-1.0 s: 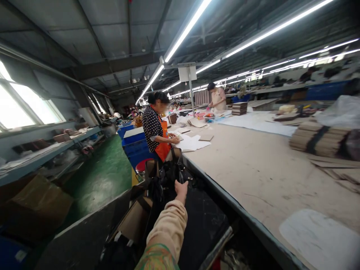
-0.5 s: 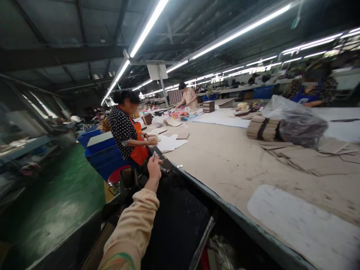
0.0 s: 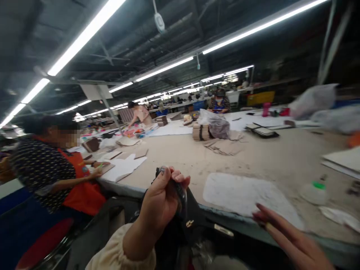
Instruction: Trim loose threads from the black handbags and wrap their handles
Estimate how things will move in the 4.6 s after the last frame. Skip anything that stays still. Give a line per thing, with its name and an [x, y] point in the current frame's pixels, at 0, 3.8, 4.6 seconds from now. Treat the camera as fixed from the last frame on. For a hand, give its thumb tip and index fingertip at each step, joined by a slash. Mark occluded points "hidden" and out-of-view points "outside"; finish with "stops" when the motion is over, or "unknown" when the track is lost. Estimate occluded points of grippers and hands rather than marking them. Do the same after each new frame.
black handbag with wrapped handles: [175, 225] [291, 193] [240, 169]
left hand: [169, 167]/[171, 169] [228, 182]/[227, 180] [220, 167]/[221, 166]

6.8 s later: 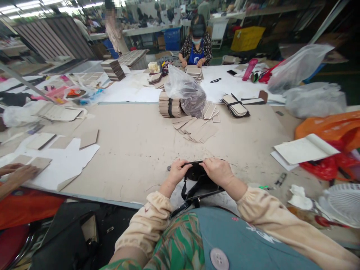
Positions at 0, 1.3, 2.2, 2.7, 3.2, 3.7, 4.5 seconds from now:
black handbag with wrapped handles: [200, 182] [202, 183] [205, 183] [207, 181] [207, 182] [207, 184] [210, 183]
left hand: [191, 165]/[191, 166] [193, 166]/[194, 164] [195, 164]/[194, 167] [195, 163]/[193, 167] [196, 164]/[193, 168] [204, 167]/[201, 165] [203, 162]/[199, 166]
right hand: [203, 163]/[207, 165] [203, 164]/[207, 166] [206, 166]/[211, 166] [211, 161]/[215, 164] [212, 161]/[215, 163] [212, 160]/[215, 163] [219, 160]/[221, 162]

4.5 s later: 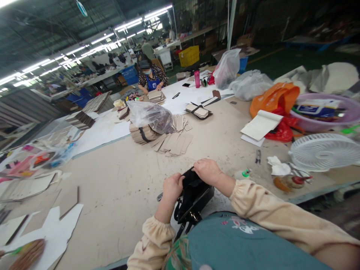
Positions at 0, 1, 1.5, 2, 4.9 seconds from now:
black handbag with wrapped handles: [195, 194] [196, 193] [196, 193] [197, 194] [196, 182]
left hand: [183, 177]/[181, 181] [188, 171]/[187, 175] [189, 172]/[188, 176] [194, 169]/[194, 169] [186, 199]/[189, 212]
right hand: [193, 169]/[197, 169] [197, 167]/[201, 168] [198, 166]/[201, 168] [200, 168]/[203, 169] [211, 166]/[204, 167]

